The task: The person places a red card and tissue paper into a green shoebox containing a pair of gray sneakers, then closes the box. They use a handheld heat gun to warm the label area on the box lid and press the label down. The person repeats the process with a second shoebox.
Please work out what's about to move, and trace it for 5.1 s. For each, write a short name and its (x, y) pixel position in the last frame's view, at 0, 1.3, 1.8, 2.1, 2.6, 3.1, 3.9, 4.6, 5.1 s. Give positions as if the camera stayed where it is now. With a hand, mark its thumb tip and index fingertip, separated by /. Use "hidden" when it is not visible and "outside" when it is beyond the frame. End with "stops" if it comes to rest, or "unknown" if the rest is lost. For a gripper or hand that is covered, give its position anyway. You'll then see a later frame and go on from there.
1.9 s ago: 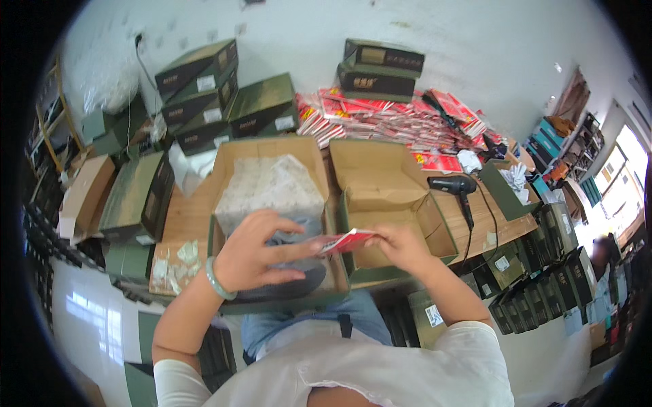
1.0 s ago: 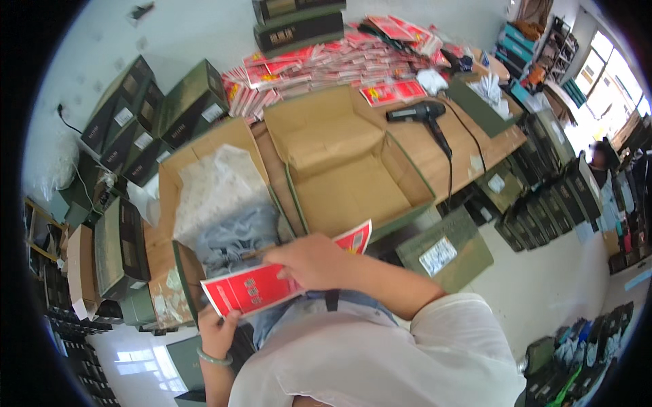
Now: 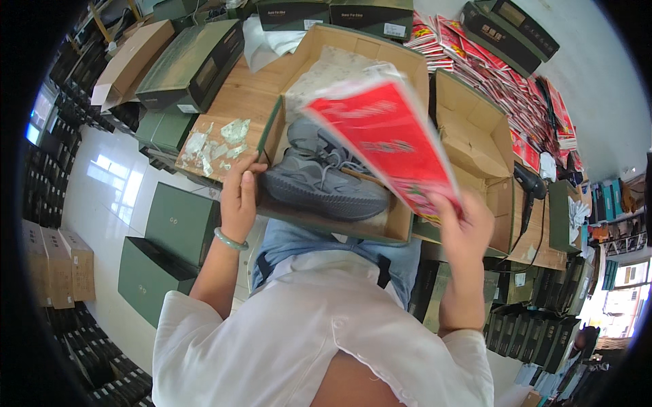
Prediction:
red printed packet: (385, 146) (329, 206) stops
white patterned tissue paper: (331, 79) (343, 91) (361, 138) (357, 154) (339, 167) (330, 186) (334, 163) (324, 154) (324, 154)
green shoebox: (341, 148) (347, 136) (346, 140) (346, 140) (346, 140) (346, 140) (343, 142) (326, 136) (314, 150)
left hand: (247, 175)/(255, 157) (286, 178)/(287, 159) (262, 128)/(264, 107) (340, 91)/(328, 67) (307, 149)/(300, 140) (240, 218)/(225, 180) (302, 234)/(298, 219) (271, 210)/(259, 202) (176, 187)/(178, 167)
right hand: (433, 198)/(434, 185) (384, 88)/(397, 86) (371, 211)/(369, 208) (357, 220)/(372, 179) (356, 233)/(361, 223) (371, 261)/(370, 241) (328, 229)/(350, 236) (403, 101)/(401, 110) (415, 144)/(409, 123)

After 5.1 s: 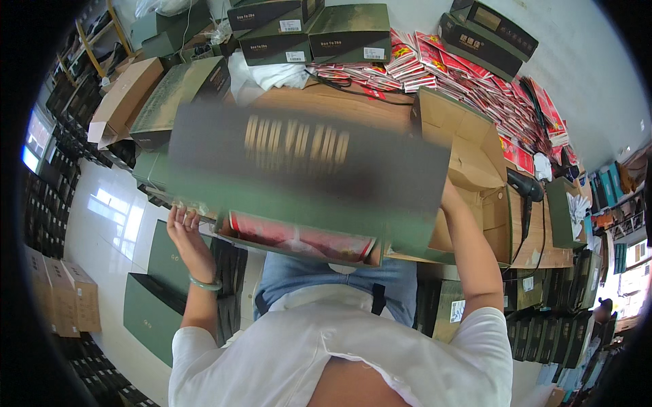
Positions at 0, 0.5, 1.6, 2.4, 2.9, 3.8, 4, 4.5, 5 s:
green shoebox: (308, 183) (309, 193) (249, 105) (216, 95) stops
worn green shoebox with shipping label: (472, 183) (472, 183) (472, 183) (461, 191) (398, 177) (377, 213) (378, 215) (387, 166) (351, 114)
small white barcode label: hidden hidden hidden hidden hidden hidden hidden (447, 156) (402, 105)
left hand: (175, 224)/(176, 204) (231, 213)/(228, 193) (192, 173)/(165, 158) (248, 172)/(212, 151) (298, 226)/(303, 188) (237, 212)/(252, 200) (273, 228)/(274, 205) (266, 157)/(257, 128) (305, 194)/(273, 116)
right hand: (407, 170)/(399, 149) (351, 244)/(353, 216) (221, 170)/(238, 107) (501, 208)/(509, 212) (455, 199)/(453, 202) (483, 221)/(482, 209) (456, 256)/(448, 235) (418, 269)/(427, 213) (374, 230)/(383, 160)

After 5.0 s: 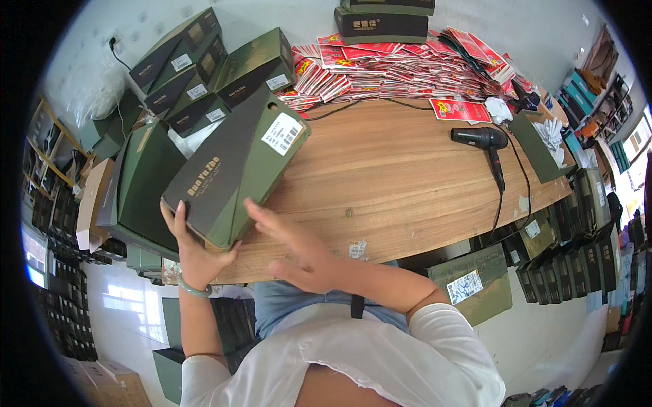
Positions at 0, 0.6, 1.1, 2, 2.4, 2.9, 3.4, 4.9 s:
worn green shoebox with shipping label: (236, 168) (243, 199) (239, 187) (233, 206) (237, 206) (236, 210) stops
black hair dryer: (484, 140) (474, 136) (418, 168) (350, 195) (425, 193) (430, 210) (429, 212) (427, 223)
small white barcode label: (282, 133) (283, 183) (296, 170) (306, 188) stops
left hand: (238, 248)/(177, 202) (227, 278)/(181, 248) (241, 266)/(189, 228) (245, 268)/(203, 239) (249, 272)/(205, 245) (252, 273)/(210, 248) (253, 274)/(208, 250) (246, 268)/(208, 249)
right hand: (271, 267)/(258, 203) (478, 174)/(493, 172) (432, 225)/(443, 221) (354, 232)/(358, 238) (434, 243)/(424, 238) (441, 277)/(431, 252) (435, 276)/(429, 252) (422, 283)/(429, 264)

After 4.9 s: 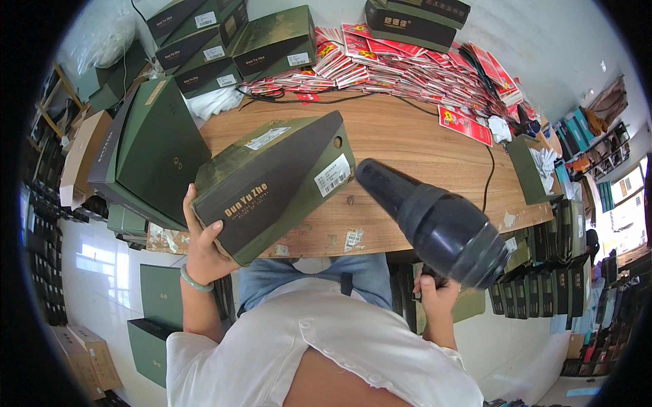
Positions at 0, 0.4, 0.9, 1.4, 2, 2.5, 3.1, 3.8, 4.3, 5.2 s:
black hair dryer: (438, 224) (423, 234) (428, 232) (426, 224) (428, 205) (431, 205) (413, 227) (407, 237) (410, 234) (418, 207)
small white barcode label: (332, 175) (332, 172) (329, 173) (328, 172) (326, 177) (328, 180) (320, 184) (324, 169) stops
right hand: (423, 277)/(427, 261) (410, 284)/(418, 267) (404, 279)/(420, 266) (412, 275)/(420, 262) (416, 258)/(423, 243) (417, 258)/(423, 241) (393, 273)/(413, 256) (393, 281)/(410, 265) (400, 283)/(411, 268) (409, 260)/(412, 246)

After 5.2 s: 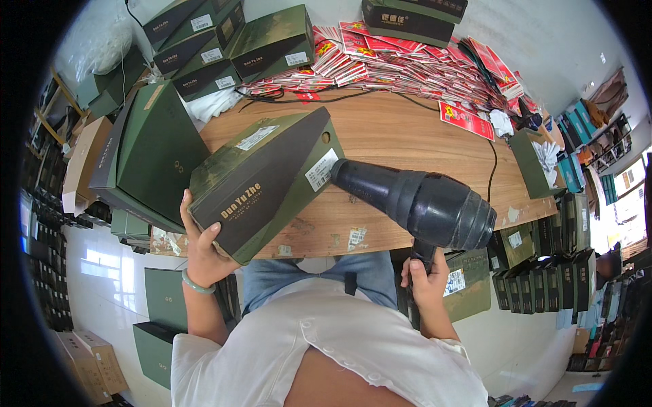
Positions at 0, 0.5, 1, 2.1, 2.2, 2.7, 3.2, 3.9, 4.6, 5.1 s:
black hair dryer: (420, 205) (424, 194) (424, 193) (403, 228) (405, 230) (409, 224) (425, 201) (412, 218) (416, 221) (466, 152)
left hand: (251, 244)/(219, 220) (251, 247)/(221, 223) (252, 246)/(221, 223) (249, 243)/(218, 217) (251, 242)/(218, 216) (250, 242)/(217, 216) (250, 245)/(219, 221) (251, 246)/(219, 223) (249, 245)/(215, 223) (247, 255)/(209, 230)
right hand: (413, 258)/(415, 244) (407, 253)/(417, 228) (404, 252)/(417, 227) (390, 281)/(406, 258) (390, 282)/(405, 261) (401, 277)/(407, 261) (408, 258)/(418, 237) (401, 270)/(410, 252) (406, 273)/(414, 256) (454, 189)/(451, 197)

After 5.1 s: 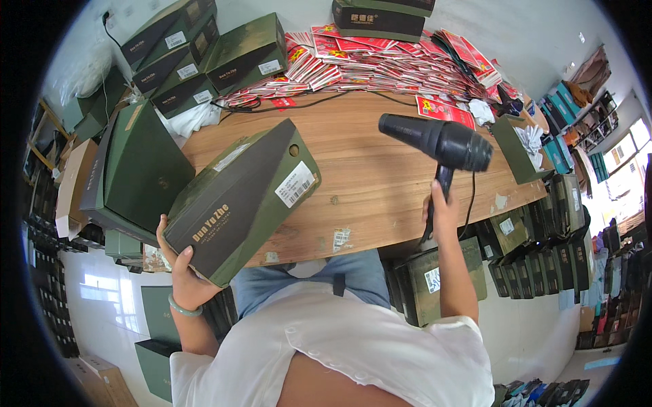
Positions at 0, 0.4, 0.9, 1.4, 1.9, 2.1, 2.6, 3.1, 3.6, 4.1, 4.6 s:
worn green shoebox with shipping label: (240, 200) (239, 206) (246, 218) (250, 228) (252, 229) (256, 230) (254, 230) stops
black hair dryer: (442, 143) (443, 158) (438, 160) stops
small white barcode label: (295, 184) (294, 189) (306, 205) (313, 219) (315, 223) (318, 222) (318, 222) (317, 223) (317, 221) (323, 228) (347, 226)
left hand: (231, 265)/(191, 243) (229, 273)/(186, 251) (240, 286)/(199, 269) (244, 298)/(206, 276) (244, 299)/(209, 280) (245, 300)/(210, 280) (239, 294)/(212, 280) (241, 290)/(211, 283) (228, 290)/(187, 264) (247, 296)/(212, 284) (232, 290)/(184, 263)
right hand: (434, 182)/(432, 191) (445, 170)/(431, 181) (355, 184)/(359, 168) (327, 201)/(324, 178) (330, 209)/(319, 187) (333, 204)/(331, 188) (338, 205)/(340, 202) (341, 214)/(341, 195) (338, 218)/(342, 210) (346, 231)/(351, 225) (357, 227)/(360, 223)

